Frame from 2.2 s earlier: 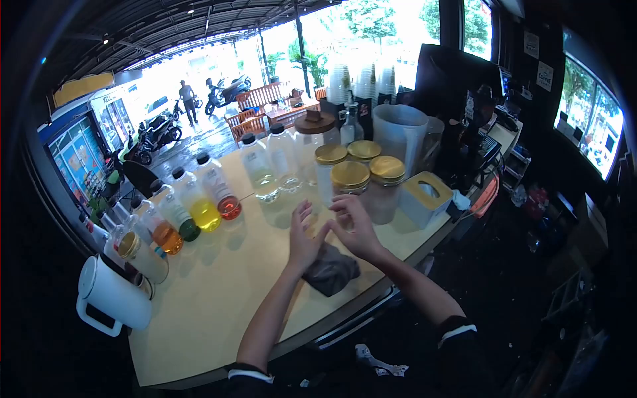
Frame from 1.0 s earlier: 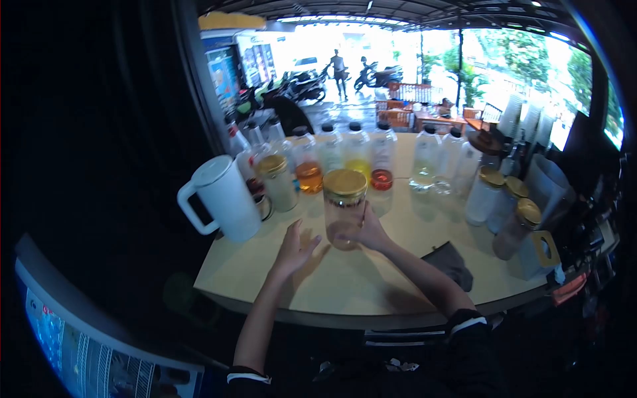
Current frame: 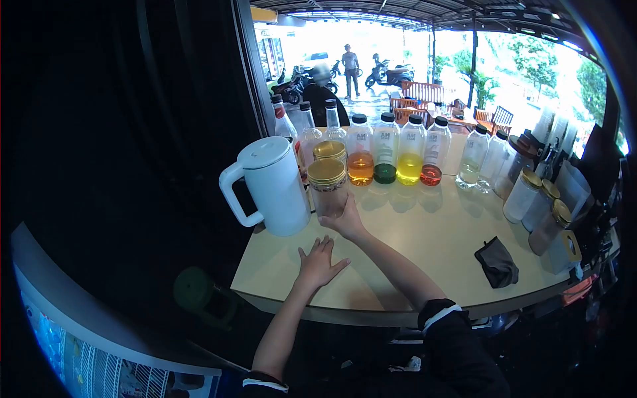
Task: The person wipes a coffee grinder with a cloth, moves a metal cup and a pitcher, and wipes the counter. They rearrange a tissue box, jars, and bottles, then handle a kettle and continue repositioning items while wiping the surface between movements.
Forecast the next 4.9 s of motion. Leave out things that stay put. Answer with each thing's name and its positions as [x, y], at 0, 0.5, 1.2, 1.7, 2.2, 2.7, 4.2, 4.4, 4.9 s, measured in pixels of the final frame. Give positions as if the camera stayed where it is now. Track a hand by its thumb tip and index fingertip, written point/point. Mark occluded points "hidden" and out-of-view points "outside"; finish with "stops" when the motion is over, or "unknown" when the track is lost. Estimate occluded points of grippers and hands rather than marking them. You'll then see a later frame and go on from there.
gold-lidded jar of brown powder: [549, 228] [549, 228] [551, 227] [540, 222] [451, 209] [368, 178] [367, 172] stops
left hand: [349, 259]/[329, 238] [386, 242]/[379, 224] [541, 240]/[542, 218] [533, 235]/[527, 212] [467, 227]/[441, 193] [383, 252]/[362, 231] [526, 210]/[511, 190] [533, 204]/[516, 179] [535, 202]/[523, 178]
right hand: [323, 217]/[347, 186] [389, 227]/[392, 226] [548, 233]/[569, 225] [533, 233]/[553, 220] [448, 239]/[457, 202] [359, 191]/[379, 170] [523, 232]/[529, 222] [523, 241]/[529, 231] [523, 241]/[533, 227]

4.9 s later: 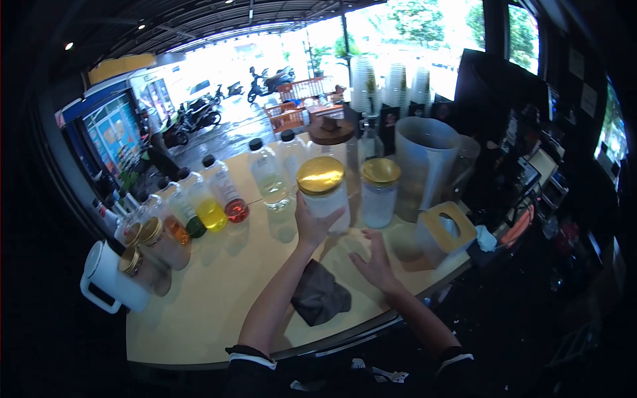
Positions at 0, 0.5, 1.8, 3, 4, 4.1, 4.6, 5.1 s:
gold-lidded jar of white powder: [324, 194] [218, 257] [161, 267] stops
gold-lidded jar of white powder: [378, 192] [378, 192] [378, 192] [355, 188] [183, 260] stops
left hand: [342, 206]/[313, 182] [221, 281]/[196, 249] [227, 291]/[220, 263] [374, 207]/[342, 178] [200, 308]/[178, 291] [199, 308]/[177, 291] [219, 296]/[208, 277] [370, 179]/[354, 157]
right hand: [352, 253]/[363, 231] [215, 286]/[223, 241] [239, 253]/[243, 250] [365, 238]/[394, 203] [188, 285]/[193, 245] [187, 285]/[193, 246] [215, 272]/[212, 247] [363, 243]/[365, 229]

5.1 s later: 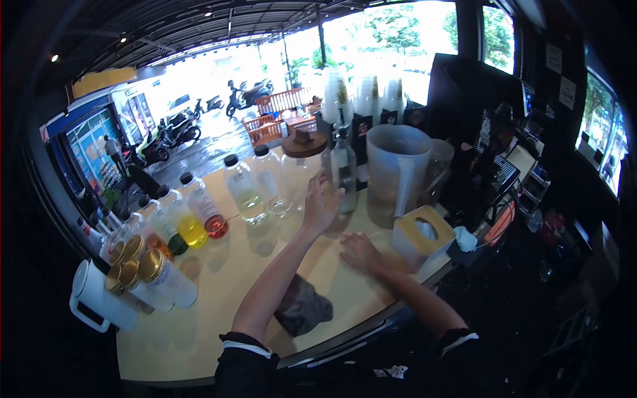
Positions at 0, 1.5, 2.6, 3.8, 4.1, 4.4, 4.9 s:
glass bottle with pour spout: [344, 174] [220, 246] [147, 234] stops
black-capped bottle of pale yellow liquid: [245, 191] [245, 191] [245, 191] [245, 191] [243, 197] [273, 194] [355, 195]
left hand: [343, 189]/[326, 168] [201, 210]/[206, 198] [160, 288]/[145, 265] [215, 257]/[208, 240] [216, 248]/[211, 235] [246, 212]/[237, 198] [286, 183]/[259, 173]
right hand: [341, 253]/[342, 238] [235, 263]/[222, 234] [158, 250]/[161, 232] [220, 173]/[238, 147] [220, 179]/[233, 160] [256, 160]/[276, 145] [342, 169]/[355, 153]

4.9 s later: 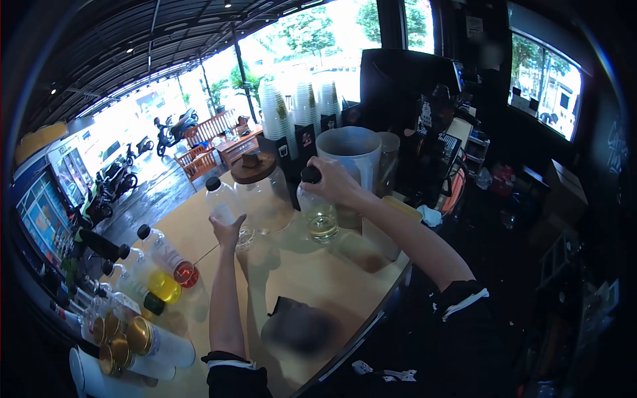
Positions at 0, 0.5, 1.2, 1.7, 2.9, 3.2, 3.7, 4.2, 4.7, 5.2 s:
nearly empty black-capped clear bottle: [228, 211] [242, 220] [349, 228] [348, 229] [344, 224] stops
large glass jar with wooden lid: [263, 194] [263, 194] [263, 194] [263, 194] [256, 205] [233, 240] [196, 308] [190, 314] stops
dark gray cloth: [300, 327] [300, 327] [300, 327] [300, 327] [300, 327] [300, 327] [300, 327] [299, 324] [292, 287] [279, 266]
left hand: [244, 211]/[213, 208] [260, 227]/[225, 206] [363, 236]/[334, 208] [332, 241]/[301, 215] [261, 182]/[215, 174] [236, 221]/[196, 211] [192, 295]/[144, 293] [271, 307]/[246, 288] [267, 260]/[257, 250] [267, 306]/[256, 301]
right hand: [303, 183]/[310, 165] [312, 191]/[320, 161] [350, 225]/[347, 186] [343, 217]/[346, 185] [333, 210]/[336, 184] [333, 208]/[333, 180] [290, 307]/[286, 291] [278, 299]/[272, 292] [297, 259]/[292, 259] [263, 272]/[259, 250]

